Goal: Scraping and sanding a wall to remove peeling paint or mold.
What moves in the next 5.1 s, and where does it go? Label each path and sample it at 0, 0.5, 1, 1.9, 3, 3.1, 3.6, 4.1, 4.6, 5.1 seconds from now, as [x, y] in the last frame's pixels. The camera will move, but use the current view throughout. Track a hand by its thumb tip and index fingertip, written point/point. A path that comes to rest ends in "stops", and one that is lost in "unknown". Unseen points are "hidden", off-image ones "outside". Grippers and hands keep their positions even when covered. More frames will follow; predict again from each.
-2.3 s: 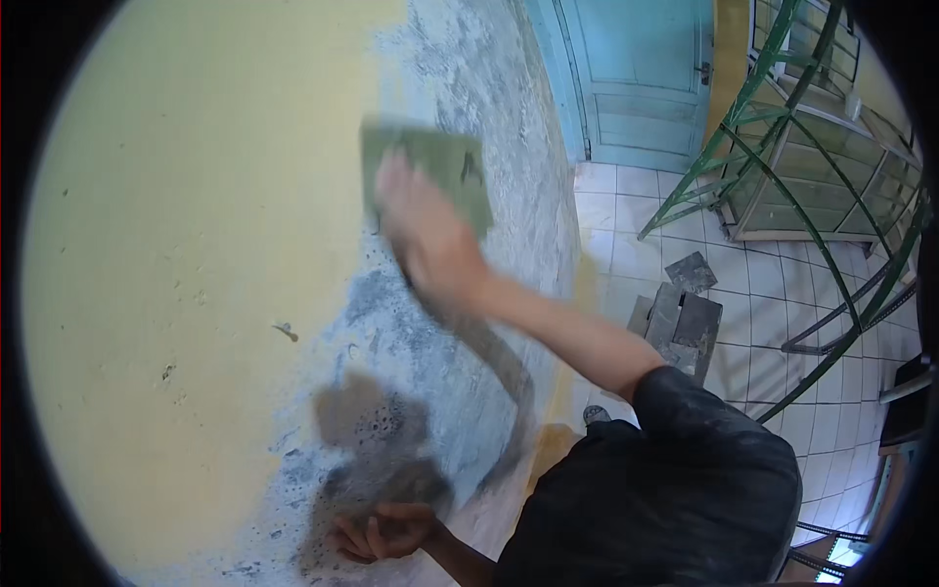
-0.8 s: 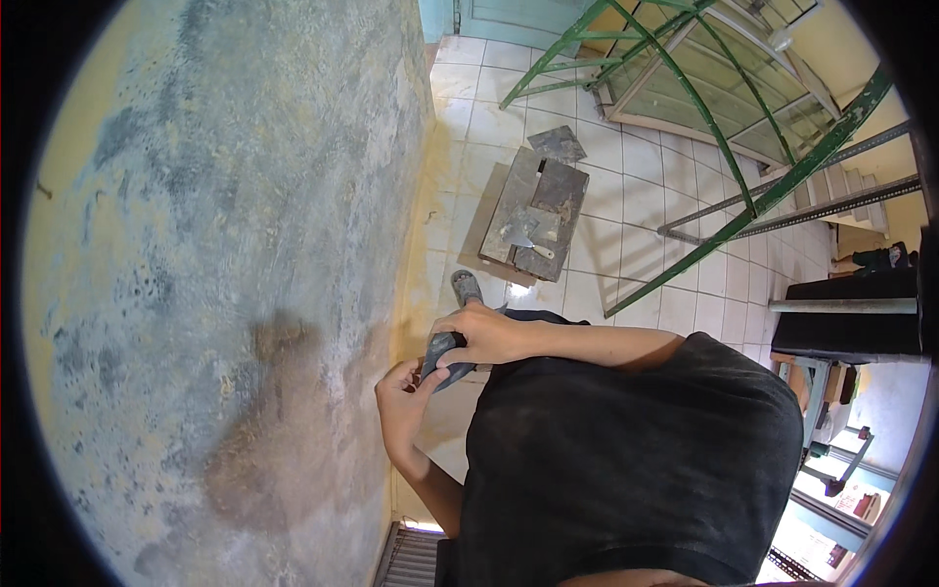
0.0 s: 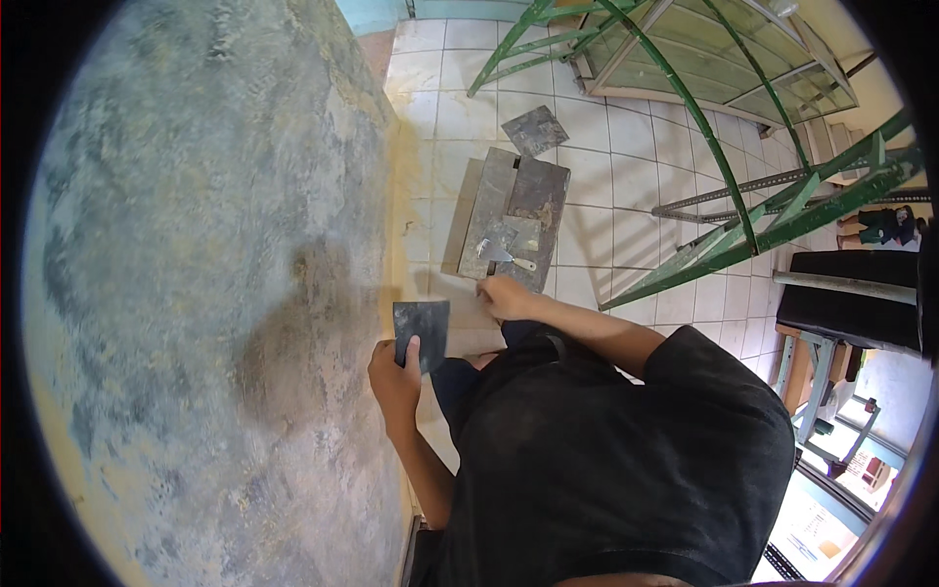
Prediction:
green-backed sandpaper sheet: [421, 332] [444, 308] [449, 324] [452, 333] [420, 359] [426, 356] [420, 441] [423, 517] [379, 557] hidden
metal putty knife: [506, 255] [506, 255] [501, 251] [502, 268] [475, 275] [460, 300] [426, 478] [433, 548] [364, 524] [287, 471]
left hand: [414, 339]/[406, 346] [434, 314]/[430, 318] [443, 331]/[439, 338] [449, 339]/[445, 344] [421, 360]/[418, 365] [421, 359]/[418, 362] [412, 447]/[417, 434] [421, 523]/[423, 514] [391, 568]/[377, 547] unknown
right hand: [483, 310]/[481, 297] [540, 299]/[544, 300] [521, 265]/[520, 262] [518, 289]/[521, 287] [483, 281]/[489, 279] [475, 301]/[476, 302] [452, 444]/[453, 435] [458, 515]/[436, 497] [399, 489]/[375, 475] [326, 432]/[302, 425]

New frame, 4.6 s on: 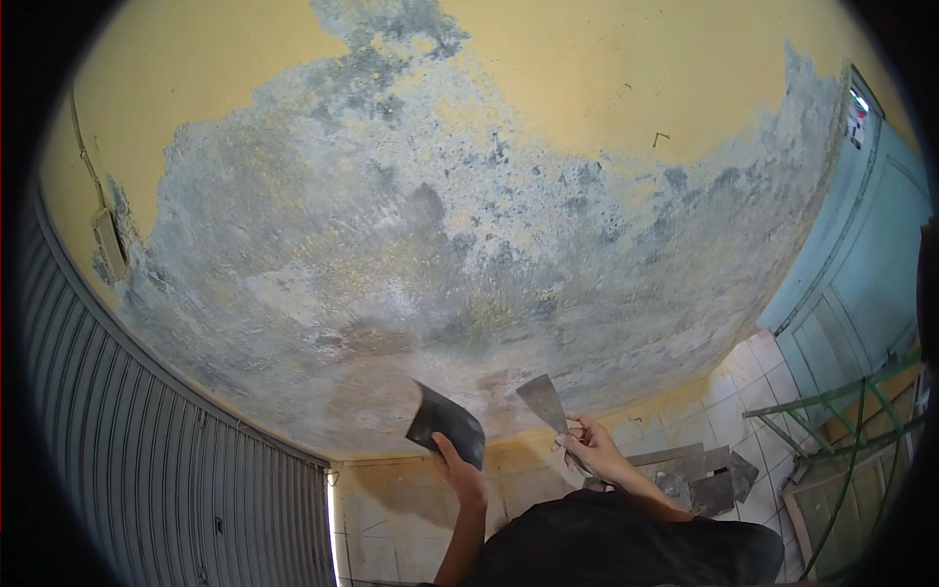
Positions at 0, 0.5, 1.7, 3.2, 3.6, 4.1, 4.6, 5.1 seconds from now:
green-backed sandpaper sheet: [446, 424] [395, 167] [429, 96] [452, 115] [397, 60] [409, 67] [395, 64] [422, 73]
metal putty knife: [547, 406] [594, 343] [587, 326] [641, 298] [626, 286] stops
left hand: [439, 436]/[450, 423] [488, 176]/[439, 145] [504, 125]/[483, 77] [497, 117]/[470, 83] [460, 68]/[433, 31] [469, 78]/[446, 38] [453, 64]/[421, 33] [480, 78]/[450, 44]
right hand: [560, 440]/[558, 418] [613, 371]/[605, 352] [604, 355]/[602, 330] [642, 327]/[644, 304] [627, 316]/[629, 294] [633, 308]/[635, 286] stops

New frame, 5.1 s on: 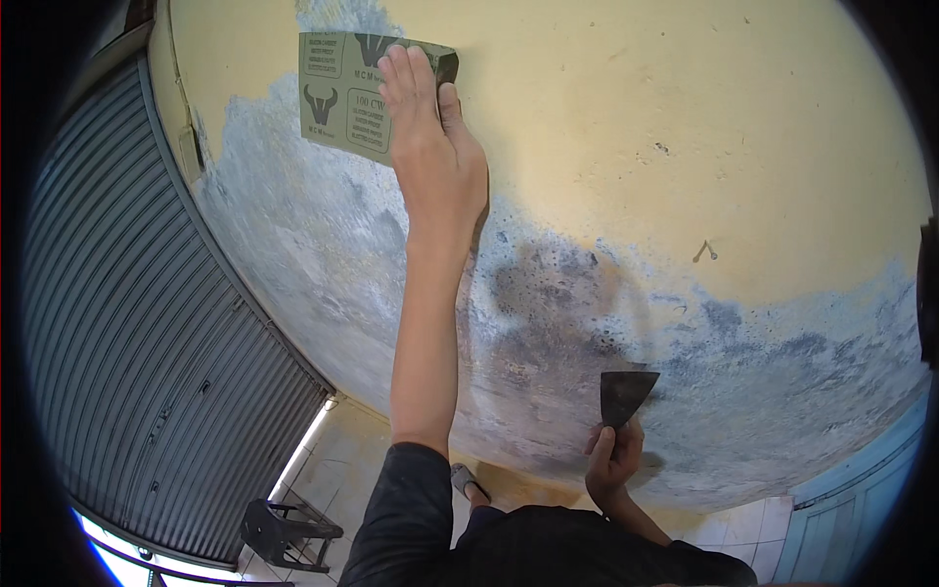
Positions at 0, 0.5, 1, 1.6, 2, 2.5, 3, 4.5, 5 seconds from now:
green-backed sandpaper sheet: [374, 95] [378, 88] [406, 148] [450, 194] [466, 194] [460, 202] [461, 203] [415, 154] [418, 162]
left hand: [458, 103]/[426, 58] [464, 107]/[441, 58] [477, 126]/[447, 77] [563, 249]/[503, 168] [570, 241]/[539, 177] [554, 197]/[507, 131] [549, 171]/[527, 130] [463, 84]/[437, 89] [463, 95]/[441, 103]

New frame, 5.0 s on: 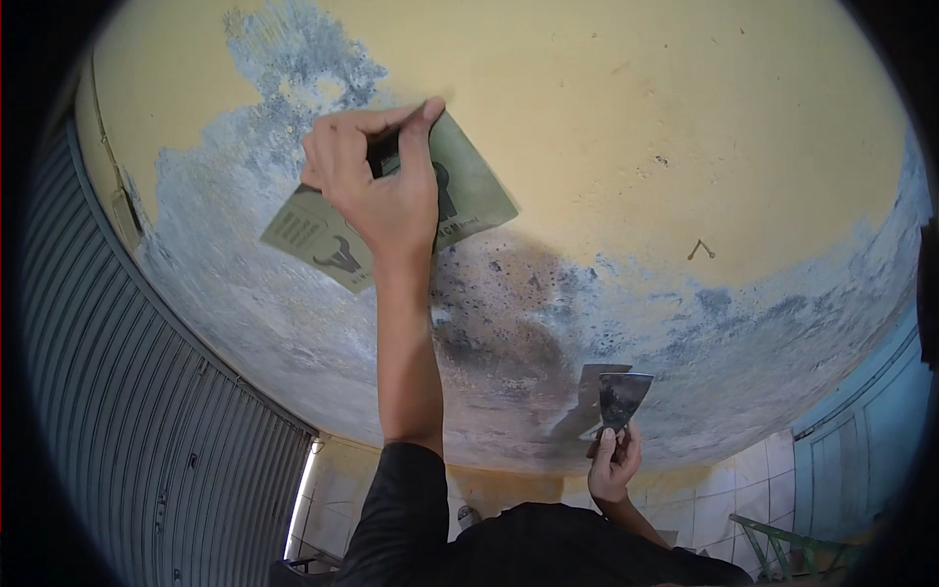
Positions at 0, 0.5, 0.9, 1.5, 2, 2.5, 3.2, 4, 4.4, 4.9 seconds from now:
green-backed sandpaper sheet: [392, 203] [407, 223] [393, 212] [443, 285] [450, 294] [444, 283] [420, 243] [422, 232] [431, 249] [427, 240]
left hand: [432, 119]/[409, 131] [444, 137]/[423, 147] [428, 127]/[407, 143] [477, 200]/[465, 215] [492, 207]/[477, 220] [487, 201]/[478, 213] [472, 158]/[455, 173] [457, 148]/[440, 164] [465, 165]/[451, 181] [469, 155]/[457, 169]

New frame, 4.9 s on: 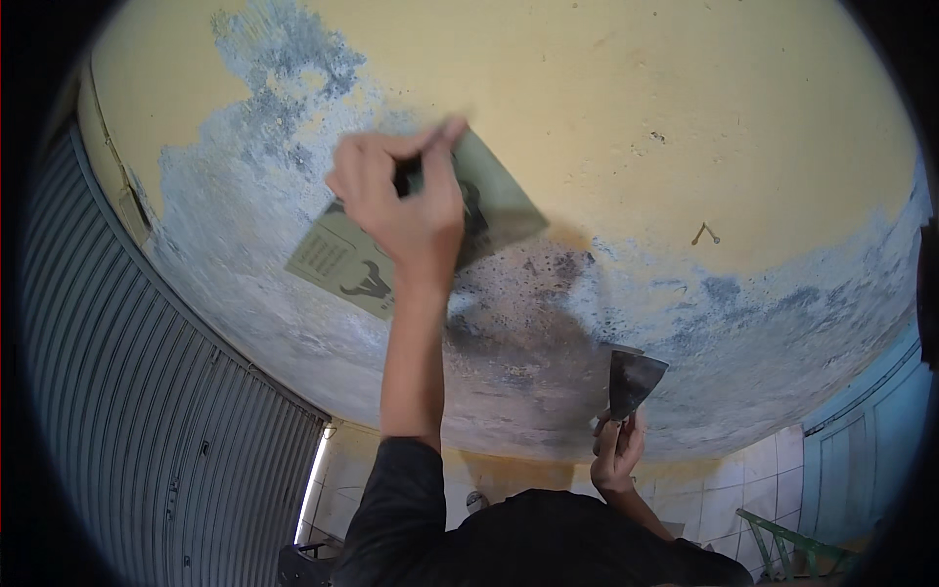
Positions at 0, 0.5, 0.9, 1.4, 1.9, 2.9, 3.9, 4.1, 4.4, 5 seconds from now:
green-backed sandpaper sheet: [415, 225] [401, 208] [436, 232] [403, 213] [361, 187] [367, 191] [402, 234] [363, 165] [387, 203] [368, 170]
metal putty knife: [631, 386] [640, 377] [660, 367] [660, 368] [668, 367] [657, 365] stops
left hand: [457, 137]/[443, 152] [417, 118]/[402, 136] [470, 151]/[460, 166] [444, 119]/[428, 136] [381, 83]/[364, 99] [397, 75]/[378, 93] [438, 112]/[416, 130] [393, 55]/[371, 79] [415, 95]/[396, 118] [402, 57]/[377, 76]
right hand: [614, 423]/[625, 395] [626, 420]/[648, 388] [631, 418]/[652, 389] [637, 418]/[648, 402] [636, 423]/[647, 407] [628, 420]/[638, 404] [632, 420]/[644, 403] [629, 418]/[638, 404] stops

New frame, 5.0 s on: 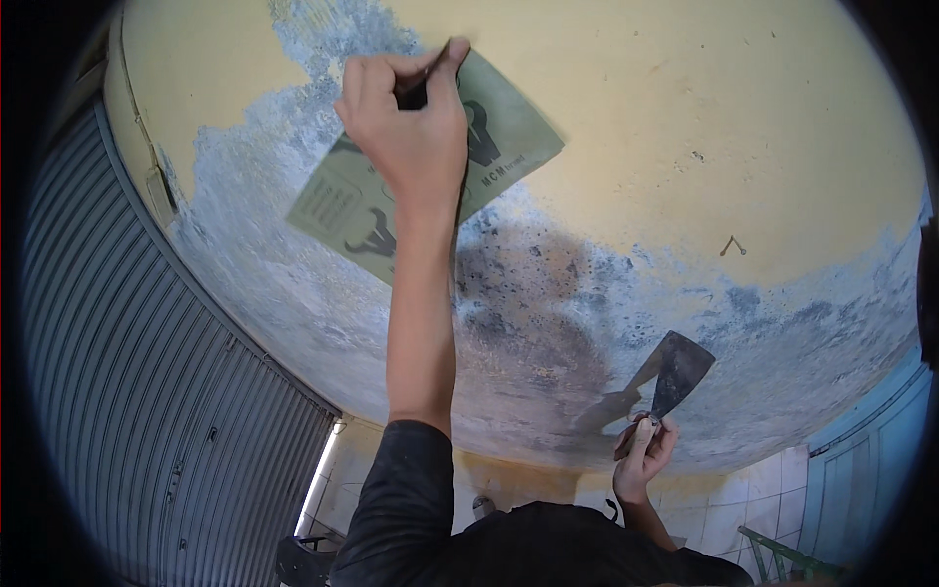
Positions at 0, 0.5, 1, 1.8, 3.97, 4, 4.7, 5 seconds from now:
green-backed sandpaper sheet: [424, 166] [431, 191] [456, 228] [421, 185] [439, 204] [443, 208] [519, 306] [487, 246]
metal putty knife: [678, 377] [681, 379] [688, 384] [690, 382] [708, 393] [710, 395] [713, 406] [719, 397]
left hand: [462, 60]/[438, 76] [469, 84]/[448, 101] [486, 119]/[468, 135] [464, 72]/[443, 93] [463, 86]/[445, 111] [480, 108]/[464, 128] [570, 233]/[558, 242] [530, 163]/[521, 178]
right hand: [645, 426]/[655, 412] [649, 428]/[661, 413] [654, 433]/[668, 418] [656, 432]/[668, 418] [668, 441]/[683, 427] [670, 443]/[684, 429] [676, 448]/[687, 436] [679, 442]/[691, 430]

